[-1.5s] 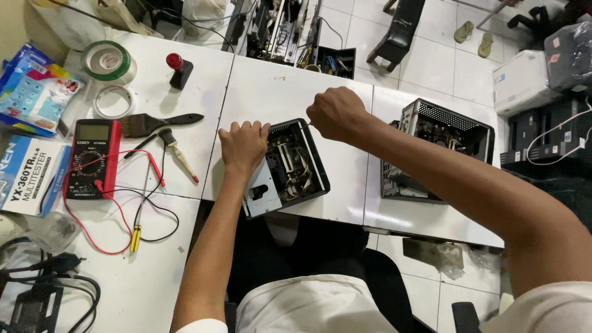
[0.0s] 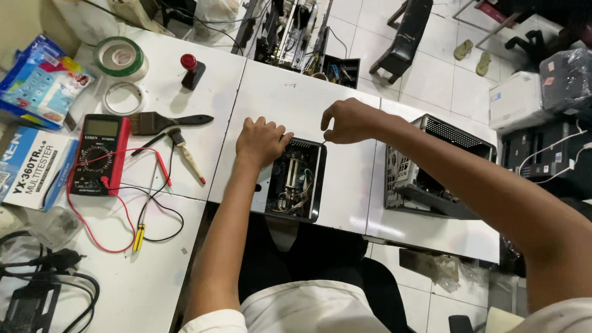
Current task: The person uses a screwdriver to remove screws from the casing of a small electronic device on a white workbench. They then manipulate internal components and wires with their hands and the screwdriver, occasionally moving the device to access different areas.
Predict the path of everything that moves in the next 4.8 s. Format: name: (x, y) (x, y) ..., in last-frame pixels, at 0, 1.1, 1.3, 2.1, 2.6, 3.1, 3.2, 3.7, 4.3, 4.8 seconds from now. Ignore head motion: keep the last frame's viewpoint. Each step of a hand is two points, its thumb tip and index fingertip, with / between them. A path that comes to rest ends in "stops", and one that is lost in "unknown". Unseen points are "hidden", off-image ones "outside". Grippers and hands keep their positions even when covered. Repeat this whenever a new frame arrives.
black mini PC case with silver drive plate: (288, 179) (302, 175) (302, 175) (304, 176) (304, 175) (303, 174) (302, 174) (303, 176) (302, 182) (302, 176)
long screwdriver with green handle: (327, 137) (322, 114) (323, 117) hidden hidden (330, 121) (330, 120) hidden hidden (330, 123)
left hand: (292, 132)/(279, 135) (281, 134)/(268, 148) (282, 134)/(269, 147) (282, 135)/(270, 148) (282, 135)/(271, 148) (283, 134)/(271, 146) stops
right hand: (327, 133)/(325, 129) (321, 104)/(321, 100) (320, 108)/(323, 111) (319, 120)/(328, 119) (330, 125)/(336, 127) (332, 120)/(327, 118) (330, 119)/(327, 114) (326, 119)/(332, 118) (302, 137)/(310, 143) (333, 119)/(333, 103)

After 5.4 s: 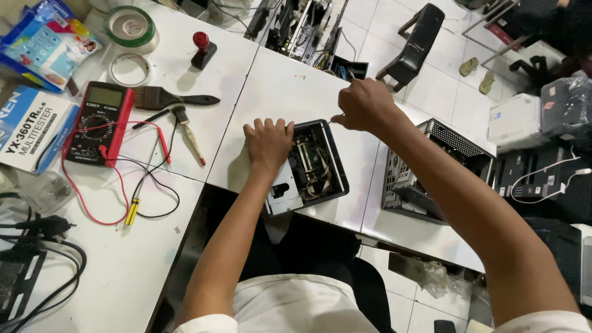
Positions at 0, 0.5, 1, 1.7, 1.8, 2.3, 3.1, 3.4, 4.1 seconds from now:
long screwdriver with green handle: (337, 119) (343, 121) (334, 120) (346, 123) (345, 123) (336, 134) (341, 154) (338, 175) (325, 183)
right hand: (339, 120)/(355, 118) (340, 125)/(345, 115) (348, 117)/(350, 118) (342, 111)/(343, 109) (344, 118)/(341, 112) (344, 131)/(346, 142) (354, 167)/(346, 161) (345, 182)/(339, 178) (324, 202)/(319, 194)

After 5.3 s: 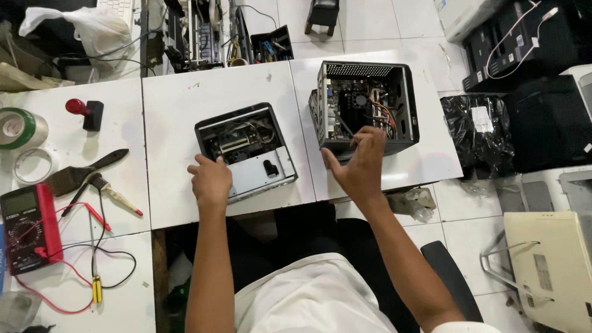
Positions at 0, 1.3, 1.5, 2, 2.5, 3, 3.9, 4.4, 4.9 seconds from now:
black mini PC case with silver drive plate: (246, 153) (278, 148) (278, 148) (276, 143) (275, 142) (229, 120) (327, 107) (305, 114) (305, 114)
black mini PC case with exposed cooling fan: (367, 107) (200, 136) (180, 156) (193, 174) (196, 169) (194, 170) (192, 169) (191, 172) (195, 174)
long screwdriver with green handle: (352, 133) (204, 219) (184, 235) (247, 172) (237, 173) (269, 78) (298, 121) (237, 138) (207, 122)
left hand: (218, 159)/(203, 163) (180, 165)/(159, 153) (176, 193)/(145, 175) (166, 205)/(149, 177) (162, 186)/(146, 168) (155, 185)/(144, 168) (154, 185)/(144, 168) (174, 168)/(149, 146) (202, 160)/(192, 142)
right hand: (324, 148)/(353, 148) (203, 195)/(216, 199) (184, 214)/(198, 213) (251, 197)/(260, 170) (265, 196)/(258, 171) (240, 165)/(265, 132) (313, 166)/(323, 131) (244, 134)/(244, 131) (211, 115)/(222, 121)

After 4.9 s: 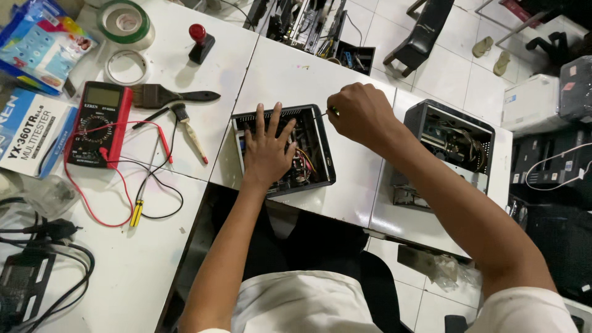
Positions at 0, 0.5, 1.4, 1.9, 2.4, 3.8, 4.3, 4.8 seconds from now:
long screwdriver with green handle: (327, 113) (329, 110) hidden hidden (316, 105) (321, 111) hidden hidden
right hand: (335, 109)/(342, 119) (331, 108)/(332, 110) (317, 111)/(324, 118) (321, 106)/(328, 114) (331, 93)/(345, 99) (331, 115)/(341, 121) (323, 103)/(339, 107) (321, 104)/(331, 114)

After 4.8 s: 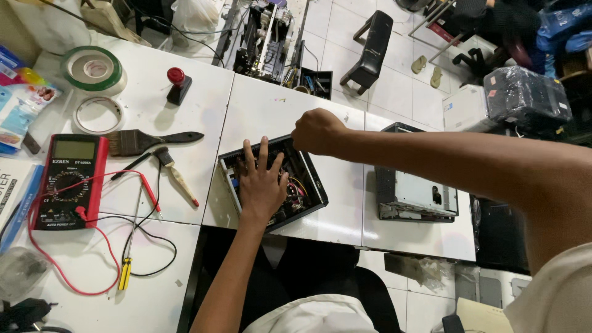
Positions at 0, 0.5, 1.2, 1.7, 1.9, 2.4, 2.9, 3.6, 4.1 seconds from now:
black mini PC case with exposed cooling fan: (274, 183) (275, 183) (300, 199) (322, 195) (298, 200) (293, 199) stops
long screwdriver with green handle: hidden hidden (287, 139) (298, 144) (302, 146) (260, 153) (259, 153) (258, 155) (263, 154)
left hand: (286, 171)/(281, 154) (287, 171)/(281, 154) (282, 170)/(271, 144) (295, 140)/(294, 159) (305, 128)/(297, 147) (263, 146)/(245, 146) (252, 148)/(246, 160) (253, 146)/(243, 148) (255, 144)/(246, 150)
right hand: (306, 134)/(318, 143) (297, 133)/(303, 137) (287, 130)/(289, 129) (308, 110)/(304, 109) (289, 150)/(293, 150) stops

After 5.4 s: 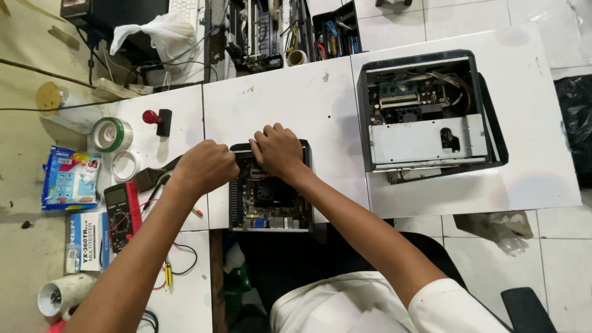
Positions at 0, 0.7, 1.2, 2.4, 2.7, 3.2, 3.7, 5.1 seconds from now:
black mini PC case with exposed cooling fan: (271, 186) (274, 188) (276, 185) (267, 182) (267, 182) (263, 181) (258, 183) (261, 178)
long screwdriver with green handle: hidden (259, 161) (242, 147) (233, 156) (227, 156) hidden hidden hidden
left hand: (219, 161)/(215, 173) (235, 185)/(234, 182) (229, 173)/(234, 167) (225, 167)/(225, 166) stops
right hand: (251, 141)/(260, 142) (238, 166)/(246, 171) (228, 161)/(233, 158) (228, 162)/(228, 161) (224, 159)/(233, 160) (212, 151)/(221, 164) (226, 151)/(231, 160) (223, 157)/(230, 159)

